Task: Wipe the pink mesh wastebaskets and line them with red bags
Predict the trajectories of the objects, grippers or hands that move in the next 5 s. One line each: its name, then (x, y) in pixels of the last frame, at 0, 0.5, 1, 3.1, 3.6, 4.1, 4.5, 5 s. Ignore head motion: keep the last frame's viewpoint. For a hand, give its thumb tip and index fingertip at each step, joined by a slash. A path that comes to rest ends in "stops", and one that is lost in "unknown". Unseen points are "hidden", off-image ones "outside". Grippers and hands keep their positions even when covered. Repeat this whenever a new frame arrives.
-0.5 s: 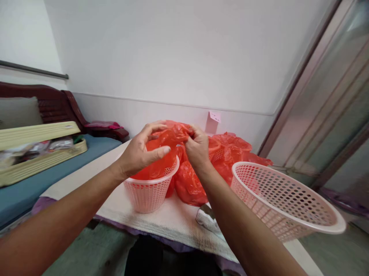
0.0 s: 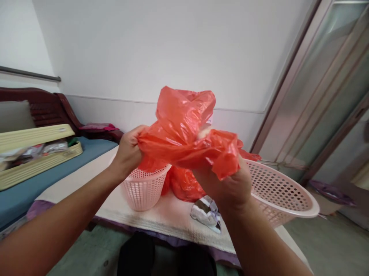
red plastic bag: (184, 134) (178, 229) (180, 232) (172, 235) (180, 231) (174, 224) (172, 217) (168, 203)
left hand: (155, 138)/(156, 137) (171, 225)/(172, 225) (169, 241)/(172, 239) unknown
right hand: (209, 137)/(197, 146) (196, 249)/(203, 254) outside/(175, 217) (171, 253)/(171, 226) (180, 229)/(180, 218) (175, 218)/(173, 213) (175, 221)/(175, 211) (174, 223)/(179, 206)

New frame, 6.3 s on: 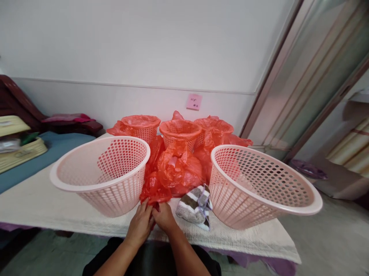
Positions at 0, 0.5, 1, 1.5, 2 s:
red plastic bag: (153, 192) (150, 188) (150, 185) (150, 182) (150, 190)
left hand: (152, 214)/(155, 201) (152, 204)/(152, 200) (152, 199)/(152, 197) (153, 194)/(154, 190) (147, 205)/(146, 194)
right hand: (154, 208)/(149, 199) (168, 202)/(166, 200) (167, 204)/(165, 201) (169, 203)/(167, 200) (170, 199)/(168, 197)

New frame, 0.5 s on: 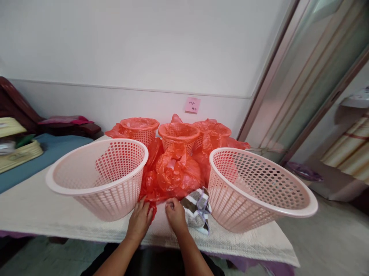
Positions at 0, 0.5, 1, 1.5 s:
left hand: (150, 208)/(151, 203) (150, 202)/(151, 200) (152, 198)/(153, 193) (146, 209)/(145, 198)

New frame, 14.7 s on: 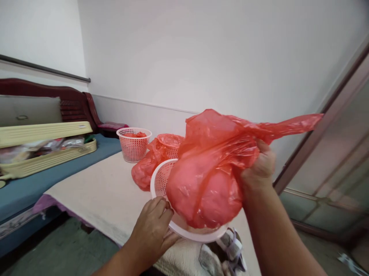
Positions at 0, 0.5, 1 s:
pink mesh wastebasket: (182, 215) (189, 201) (185, 203)
left hand: (184, 234)/(177, 215) (178, 226)/(170, 223) (166, 216)/(163, 218)

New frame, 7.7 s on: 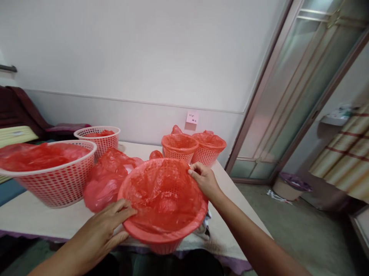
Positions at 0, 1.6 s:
pink mesh wastebasket: (164, 209) (150, 219)
red plastic bag: (164, 198) (151, 189)
left hand: (130, 228)/(139, 213) (128, 173)/(118, 180)
right hand: (190, 170)/(193, 174) (166, 152)/(168, 155)

